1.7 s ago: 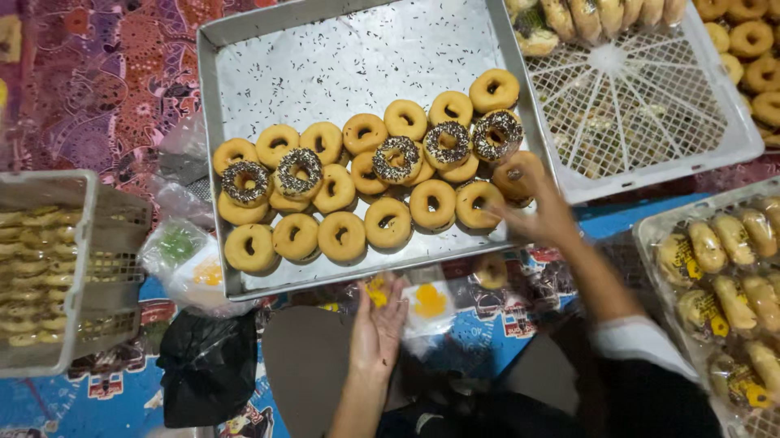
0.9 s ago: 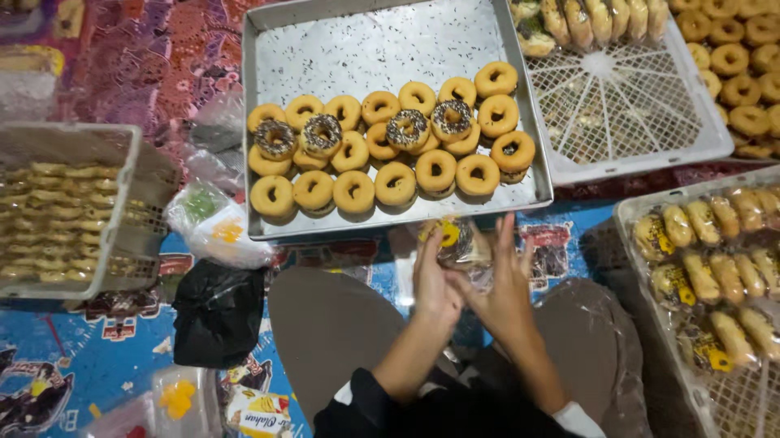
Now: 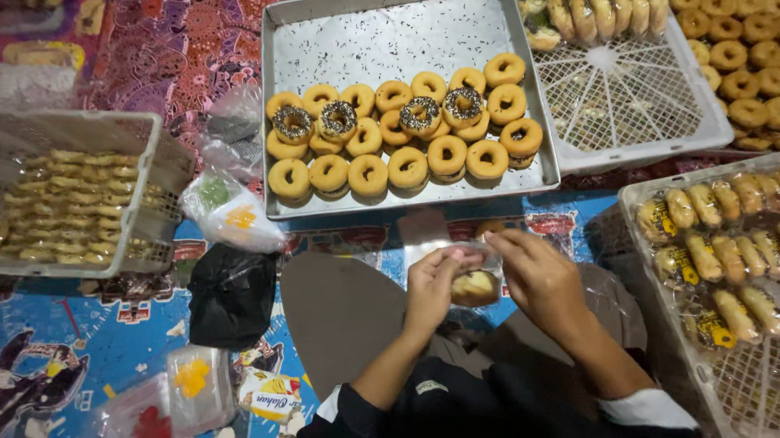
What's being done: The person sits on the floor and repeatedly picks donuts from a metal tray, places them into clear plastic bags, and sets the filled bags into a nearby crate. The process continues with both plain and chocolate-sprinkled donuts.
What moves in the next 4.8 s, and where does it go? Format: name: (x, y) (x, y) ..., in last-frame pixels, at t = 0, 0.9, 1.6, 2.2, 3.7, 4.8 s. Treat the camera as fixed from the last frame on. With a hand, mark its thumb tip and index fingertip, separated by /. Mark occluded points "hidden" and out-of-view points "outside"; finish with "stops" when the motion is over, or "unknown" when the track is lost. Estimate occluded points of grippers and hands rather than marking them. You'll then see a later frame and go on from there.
chocolate-sprinkled donut: (473, 287) (360, 271) (499, 232) stops
chocolate-sprinkled donut: (463, 106) (463, 106) (463, 106) (463, 106) (492, 252) (511, 254)
clear bag with yellow logo: (472, 276) (360, 273) (499, 232) stops
clear bag with yellow logo: (437, 262) (437, 262) (421, 270) (370, 262) (428, 220) (444, 228)
left hand: (457, 260)/(471, 256) (342, 311)/(341, 310) (424, 282)/(406, 266) (361, 248)/(385, 245) (447, 229)/(448, 215) (475, 242)/(496, 232)
right hand: (508, 269)/(496, 243) (396, 299)/(394, 296) (434, 259)/(437, 257) (456, 210)/(460, 196) (490, 276)/(562, 227) (497, 272)/(574, 244)

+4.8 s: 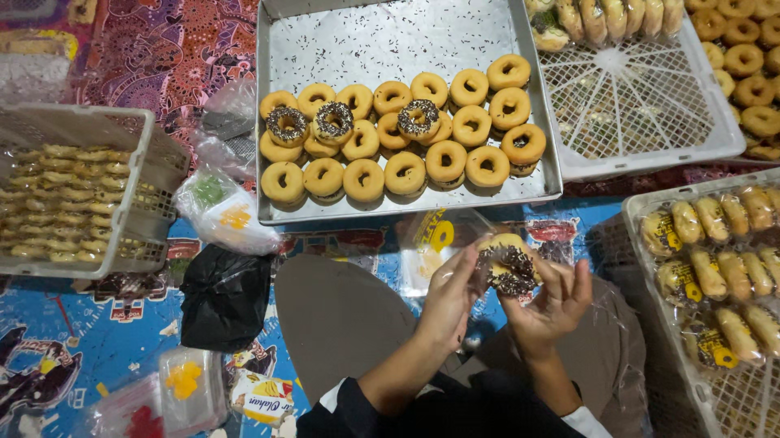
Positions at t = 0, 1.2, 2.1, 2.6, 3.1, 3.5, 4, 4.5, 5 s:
chocolate-sprinkled donut: (507, 265) (473, 348) (391, 304) (531, 263) outside hidden hidden hidden hidden
chocolate-sprinkled donut: (418, 119) (418, 119) (418, 119) (418, 119) (418, 119) (418, 119) (418, 119) (418, 119) (425, 255)
clear bag with yellow logo: (439, 236) (480, 340) (394, 296) (554, 250) outside hidden hidden hidden hidden
clear bag with yellow logo: hidden (431, 264) (431, 264) (431, 264) (431, 264) (431, 264) (418, 283) (330, 255) (393, 236)
left hand: (470, 252)/(493, 241) (475, 341)/(489, 342) (379, 326)/(376, 314) (514, 279)/(504, 260) (648, 401)/(682, 389) (408, 261)/(393, 243) (417, 287)/(400, 268) (306, 247)/(330, 233) (368, 223)/(396, 207)
right hand: (493, 281)/(573, 257) (541, 302)/(539, 254) (405, 307)/(403, 305) (538, 265)/(534, 244) outside (584, 275)/(581, 258) (416, 249)/(415, 246) (404, 163)/(432, 86) (417, 271)/(473, 200)

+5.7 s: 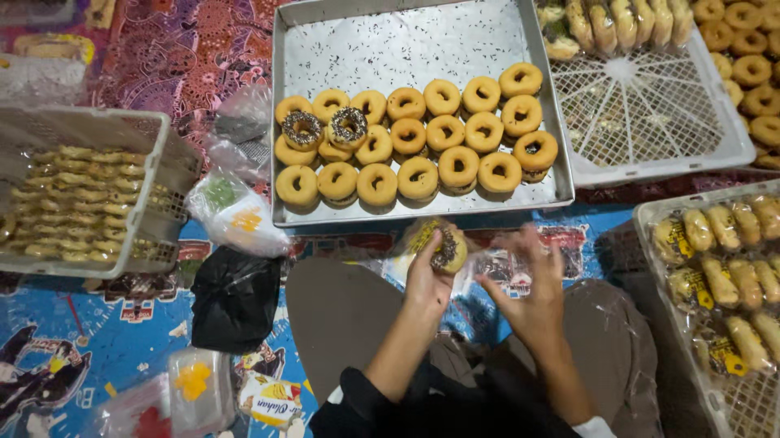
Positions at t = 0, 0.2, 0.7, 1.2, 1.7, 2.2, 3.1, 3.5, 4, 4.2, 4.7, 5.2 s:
chocolate-sprinkled donut: (444, 248) (457, 275) (445, 347) (376, 286) (470, 257) (509, 229) stops
chocolate-sprinkled donut: (347, 127) (347, 127) (347, 127) (347, 127) (347, 127) (347, 127) (347, 127) (403, 174) (461, 252) (461, 252) (461, 312) (478, 351)
clear bag with yellow logo: (434, 245) (448, 265) (448, 340) (374, 286) (470, 257) (509, 229) stops
clear bag with yellow logo: hidden hidden (428, 267) (428, 267) (428, 267) (440, 241) (304, 234) (315, 198) (423, 223) (456, 232) (509, 303) (534, 339)
left hand: (438, 230)/(450, 224) (446, 245)/(459, 245) (446, 332)/(455, 333) (354, 308)/(359, 305) (395, 287)/(387, 273) (435, 263)/(413, 244) (305, 245)/(326, 233) (321, 210)/(347, 195) (425, 229)/(430, 216) (448, 235)/(446, 218) (440, 281)/(452, 280) (457, 329)/(473, 325)
right hand: (470, 277)/(504, 220) (475, 254)/(473, 244) (544, 275)/(539, 247) (407, 294)/(403, 292) (479, 258)/(479, 259) (453, 249)/(463, 235) (375, 212)/(370, 172) (399, 201)/(420, 117) (455, 276)/(518, 217) (464, 274)/(523, 211) (475, 285)/(474, 273) (491, 348)/(479, 333)

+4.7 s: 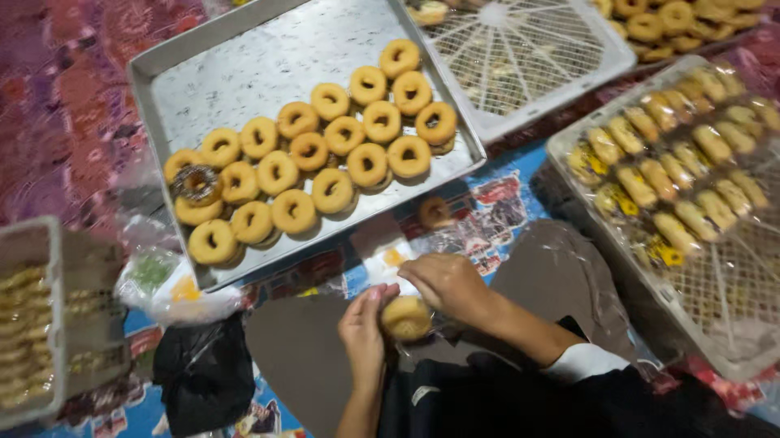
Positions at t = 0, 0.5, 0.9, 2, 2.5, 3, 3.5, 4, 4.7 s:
chocolate-sprinkled donut: (406, 318) (435, 347) (350, 320) hidden hidden hidden hidden hidden hidden
chocolate-sprinkled donut: (196, 184) (196, 184) (196, 184) (196, 184) (196, 184) (241, 216) (373, 257) (425, 314) (406, 367)
clear bag with yellow logo: (406, 313) (447, 335) (351, 312) hidden hidden hidden hidden hidden hidden
clear bag with yellow logo: (388, 255) (388, 255) (388, 255) (390, 275) (329, 266) (171, 298) (355, 252) (441, 296) (407, 356)
left hand: (377, 295)/(390, 288) (401, 338)/(418, 327) (326, 347)/(329, 345) (396, 286)/(369, 257) (345, 295)/(325, 283) (184, 303)/(206, 269) (361, 258)/(377, 240) (395, 294)/(406, 290) (362, 323)/(377, 309)
right hand: (407, 288)/(403, 276) (448, 340)/(434, 329) (365, 312)/(359, 310) (382, 271)/(383, 268) (353, 292)/(341, 276) (226, 247)/(226, 163) (374, 285)/(380, 230) (428, 300)/(419, 282) (395, 331)/(390, 325)

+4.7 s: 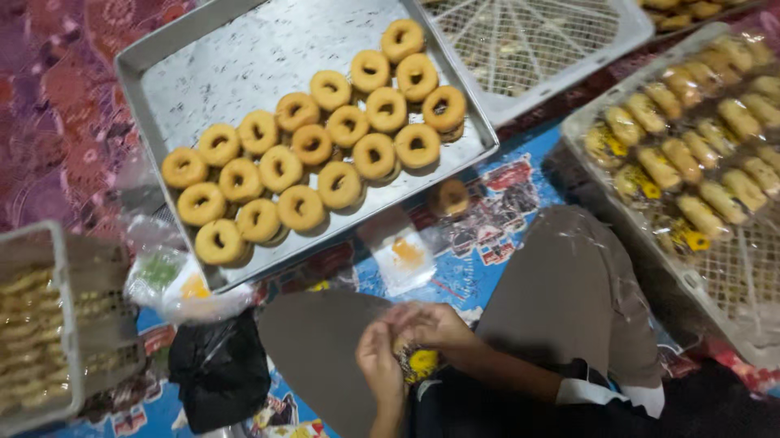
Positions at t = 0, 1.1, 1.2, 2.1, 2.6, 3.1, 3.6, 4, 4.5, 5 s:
chocolate-sprinkled donut: (418, 363) (503, 241) (566, 258) hidden hidden hidden hidden hidden hidden hidden
golden donut with chocolate side: (417, 146) (417, 146) (417, 146) (417, 146) (417, 146) (417, 146) (417, 146) (443, 174) (414, 274) (432, 313)
clear bag with yellow logo: (419, 361) (510, 237) (573, 253) hidden hidden hidden hidden hidden hidden hidden
clear bag with yellow logo: (405, 254) (405, 254) (405, 254) (405, 254) (396, 263) (399, 274) (359, 271) (364, 235) (393, 257) (428, 305)
left hand: (371, 320)/(386, 305) (487, 263)/(480, 243) (548, 287)/(541, 252) (526, 291)/(522, 246) (385, 257)/(363, 256) (397, 281)/(371, 260) (335, 264)/(357, 255) (334, 226)/(361, 209) (400, 241)/(407, 229) (407, 281)/(424, 270)
right hand: (405, 328)/(399, 322) (513, 247)/(497, 217) (583, 270)/(575, 221) outside (404, 240)/(415, 235) (387, 264)/(390, 263) (417, 260)/(402, 253) (441, 185)/(434, 180) (435, 268)/(424, 235) (453, 275)/(435, 256)

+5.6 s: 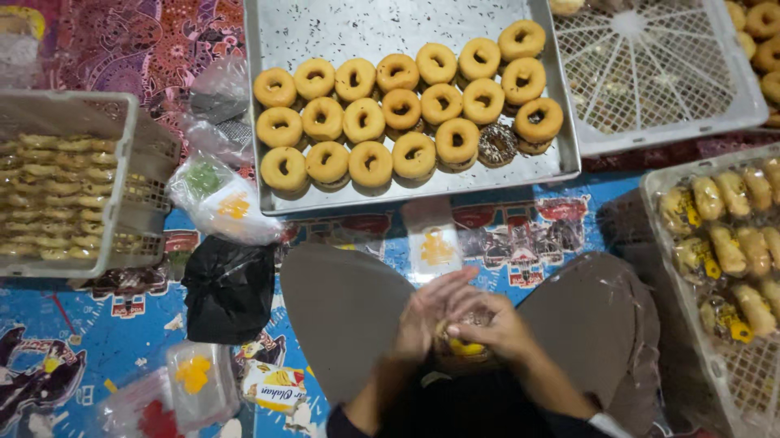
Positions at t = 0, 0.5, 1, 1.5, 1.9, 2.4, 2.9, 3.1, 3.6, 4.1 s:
golden donut with chocolate side: (463, 341) (356, 307) (496, 217) stops
golden donut with chocolate side: (457, 141) (457, 141) (457, 141) (457, 141) (486, 156) (469, 255) (486, 289) (490, 315) (501, 330) (502, 330)
clear bag with yellow logo: (463, 341) (356, 307) (496, 217) stops
clear bag with yellow logo: (434, 246) (434, 246) (428, 244) (414, 219) (402, 209) (458, 231) (487, 281) (493, 313) (503, 327) (504, 323)
left hand: (441, 306)/(470, 291) (353, 330)/(345, 317) (428, 252)/(412, 210) (393, 237)/(403, 228) (377, 206)/(403, 199) (467, 226)/(463, 211) (464, 256)/(476, 253) (483, 285)/(492, 288) (492, 300)/(503, 296) (491, 323)/(494, 316)
right hand: (452, 331)/(453, 320) (381, 307)/(381, 304) (445, 226)/(445, 216) (442, 254)/(431, 235) (484, 184)/(488, 163) (486, 257)/(488, 219) (507, 259)/(501, 241) (518, 295)/(495, 269) (510, 310)/(499, 283) (531, 294)/(521, 281)

